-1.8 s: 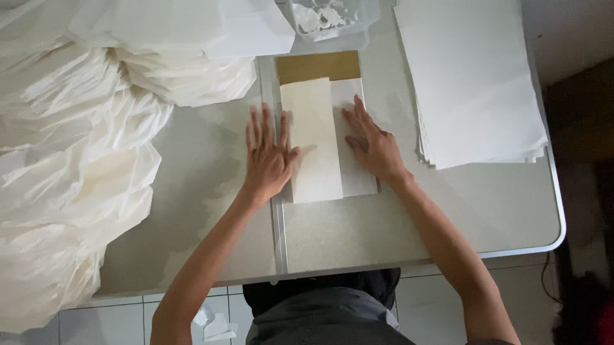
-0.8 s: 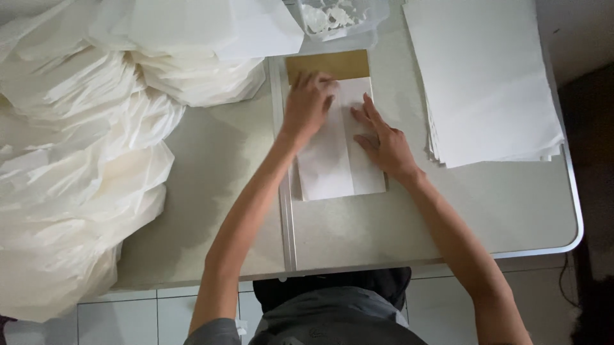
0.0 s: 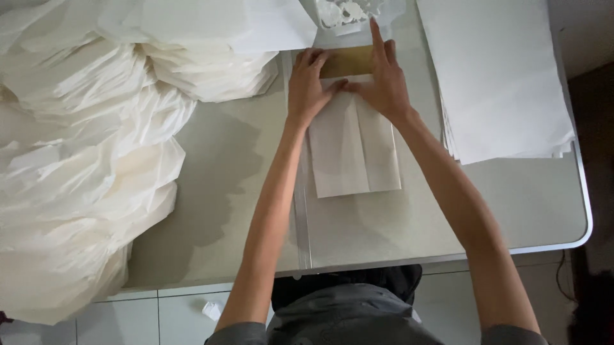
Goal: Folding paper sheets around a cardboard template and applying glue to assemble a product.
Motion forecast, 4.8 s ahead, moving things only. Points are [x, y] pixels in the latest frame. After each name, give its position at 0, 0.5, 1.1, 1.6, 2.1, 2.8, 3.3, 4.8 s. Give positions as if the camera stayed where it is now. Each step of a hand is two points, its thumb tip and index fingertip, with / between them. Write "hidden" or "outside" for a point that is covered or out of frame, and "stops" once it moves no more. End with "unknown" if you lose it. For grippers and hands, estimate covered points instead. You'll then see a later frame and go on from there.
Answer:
left hand: [347, 79]/[334, 54] [344, 79]/[335, 56] [332, 77]/[333, 65] [335, 79]/[328, 60] [333, 79]/[327, 62] [337, 138]/[342, 131] [325, 161]/[331, 152] [313, 160]/[319, 155]
right hand: [342, 86]/[375, 20] [348, 135]/[389, 66] [353, 193]/[391, 122] [310, 106]/[351, 47] [302, 160]/[343, 82] [369, 143]/[380, 93] [384, 153]/[371, 120] [374, 161]/[361, 107]

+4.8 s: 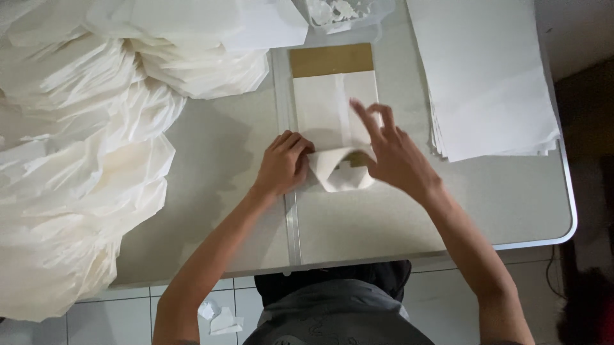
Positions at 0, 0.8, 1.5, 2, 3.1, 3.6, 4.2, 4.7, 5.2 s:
left hand: [305, 156]/[311, 152] [314, 145]/[309, 145] [361, 126]/[361, 120] [340, 129]/[344, 93] [342, 110]/[329, 91] [335, 118]/[331, 89] [314, 153]/[331, 92] [343, 114]/[331, 87] [341, 109]/[334, 94]
right hand: [365, 157]/[351, 103] [377, 153]/[383, 78] [377, 148]/[376, 87] [371, 143]/[369, 93] [353, 123]/[368, 64] [349, 115]/[361, 74] [346, 114]/[357, 77] [351, 124]/[353, 83] [370, 135]/[364, 89]

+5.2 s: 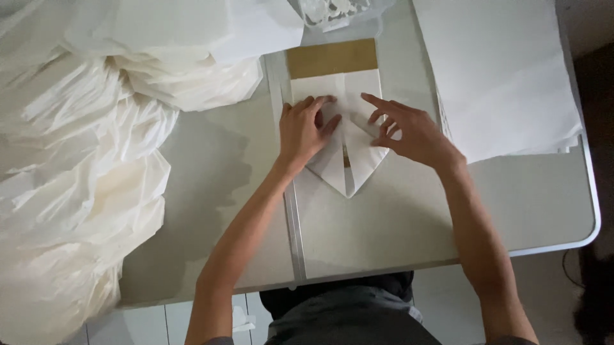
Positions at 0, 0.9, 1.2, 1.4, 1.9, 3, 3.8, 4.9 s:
left hand: [341, 116]/[333, 100] [354, 131]/[343, 135] [351, 130]/[341, 132] [348, 122]/[341, 132] [342, 113]/[340, 127] [348, 118]/[344, 131] [354, 125]/[337, 136] [341, 140]/[341, 107]
right hand: [373, 144]/[364, 96] [373, 153]/[364, 94] [357, 138]/[368, 85] [361, 124]/[377, 80] [357, 134]/[361, 92] [367, 133]/[365, 91] [358, 139]/[362, 95] [349, 132]/[355, 99]

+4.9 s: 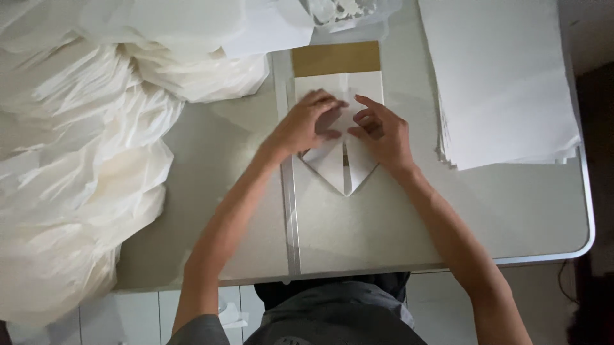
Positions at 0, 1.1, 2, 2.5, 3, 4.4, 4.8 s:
left hand: [342, 138]/[343, 105] [340, 117]/[329, 93] [318, 139]/[330, 87] [322, 138]/[312, 62] [336, 125]/[311, 60] [341, 116]/[337, 74] [341, 116]/[336, 76]
right hand: [350, 130]/[358, 98] [345, 131]/[355, 94] [347, 131]/[356, 96] [347, 130]/[354, 96] [348, 132]/[353, 98] [360, 129]/[362, 75] [355, 126]/[358, 75]

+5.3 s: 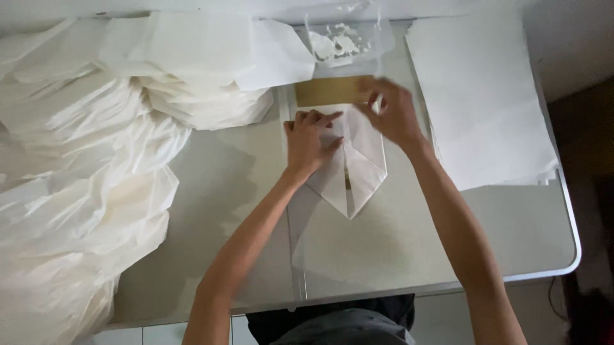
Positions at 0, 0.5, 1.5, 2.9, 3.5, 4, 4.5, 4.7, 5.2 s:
left hand: [341, 142]/[340, 118] [348, 145]/[340, 145] stops
right hand: [354, 104]/[356, 85] [331, 72]/[334, 44] [371, 135]/[364, 127] [356, 149]/[359, 125] [357, 146]/[358, 130] [352, 150]/[353, 140] [356, 143]/[359, 122] [354, 145]/[358, 122] [352, 145]/[357, 120]

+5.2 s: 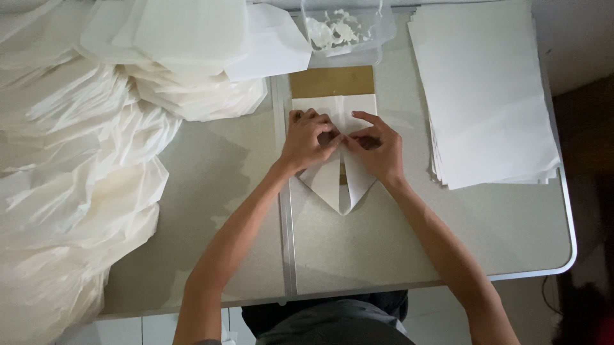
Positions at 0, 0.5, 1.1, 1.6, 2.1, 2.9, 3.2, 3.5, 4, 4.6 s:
right hand: [347, 140]/[353, 114] [345, 139]/[353, 114] [347, 139]/[352, 110] [345, 147]/[351, 114] [372, 167]/[369, 121] [341, 175]/[364, 115] [344, 204]/[369, 131] [345, 227]/[358, 144] [358, 180]/[371, 121] [346, 179]/[368, 121]

